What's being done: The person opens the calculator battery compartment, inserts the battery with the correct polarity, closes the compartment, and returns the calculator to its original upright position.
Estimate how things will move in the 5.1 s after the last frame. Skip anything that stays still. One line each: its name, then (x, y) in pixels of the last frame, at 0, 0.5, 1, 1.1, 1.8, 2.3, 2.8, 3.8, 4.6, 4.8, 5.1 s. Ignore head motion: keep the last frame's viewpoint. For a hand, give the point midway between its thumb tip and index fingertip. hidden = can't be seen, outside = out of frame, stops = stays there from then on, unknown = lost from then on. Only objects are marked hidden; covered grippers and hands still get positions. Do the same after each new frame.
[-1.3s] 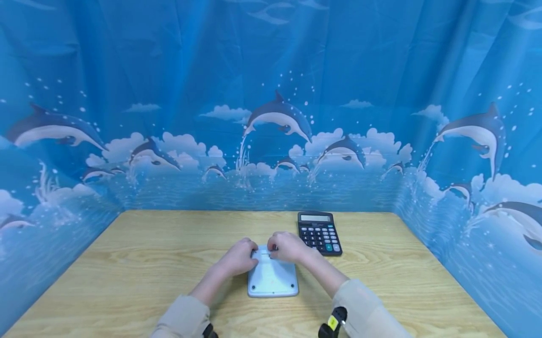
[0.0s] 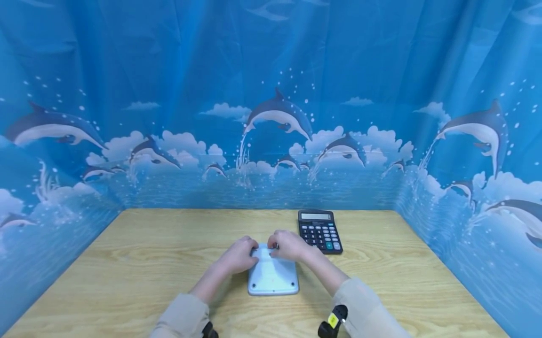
light blue calculator: (274, 270) (274, 270) (274, 270) (274, 270) (274, 270) (272, 269) (274, 265) (276, 258) (278, 246) (276, 241) (274, 236)
left hand: (257, 254) (253, 249) (252, 251) (252, 250) (253, 252) (254, 251) (255, 251) (255, 248) (256, 245) (255, 240) (250, 236)
right hand: (269, 253) (271, 254) (280, 258) (280, 263) (280, 282) (279, 276) (280, 275) (274, 272) (270, 256) (272, 247) (278, 238)

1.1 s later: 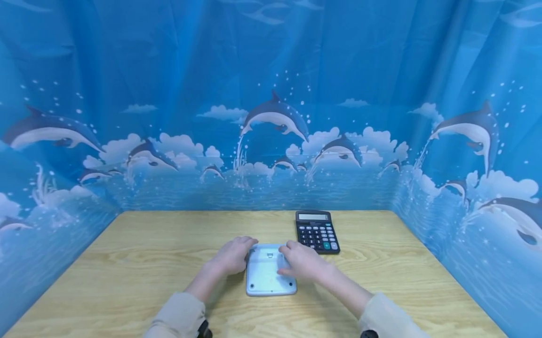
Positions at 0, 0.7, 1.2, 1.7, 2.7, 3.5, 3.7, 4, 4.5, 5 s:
light blue calculator: (271, 270) (271, 270) (270, 269) (271, 265) (274, 259) (276, 246) (274, 241) (271, 236) (276, 232) (279, 229)
left hand: (250, 251) (251, 253) (252, 252) (253, 252) (253, 249) (253, 246) (253, 241) (248, 237) (248, 246) (254, 251)
right hand: (278, 263) (278, 282) (277, 276) (278, 275) (272, 272) (267, 256) (270, 248) (276, 238) (284, 229) (296, 221)

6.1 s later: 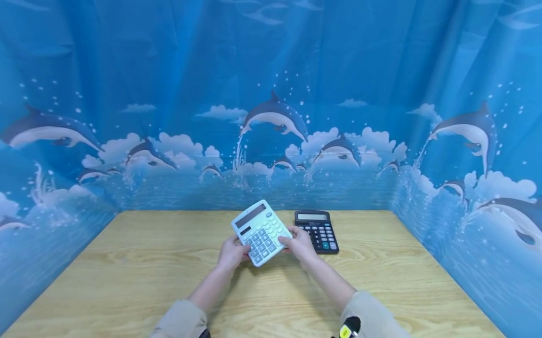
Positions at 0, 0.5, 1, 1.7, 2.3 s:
right hand: (280, 234) (277, 244) stops

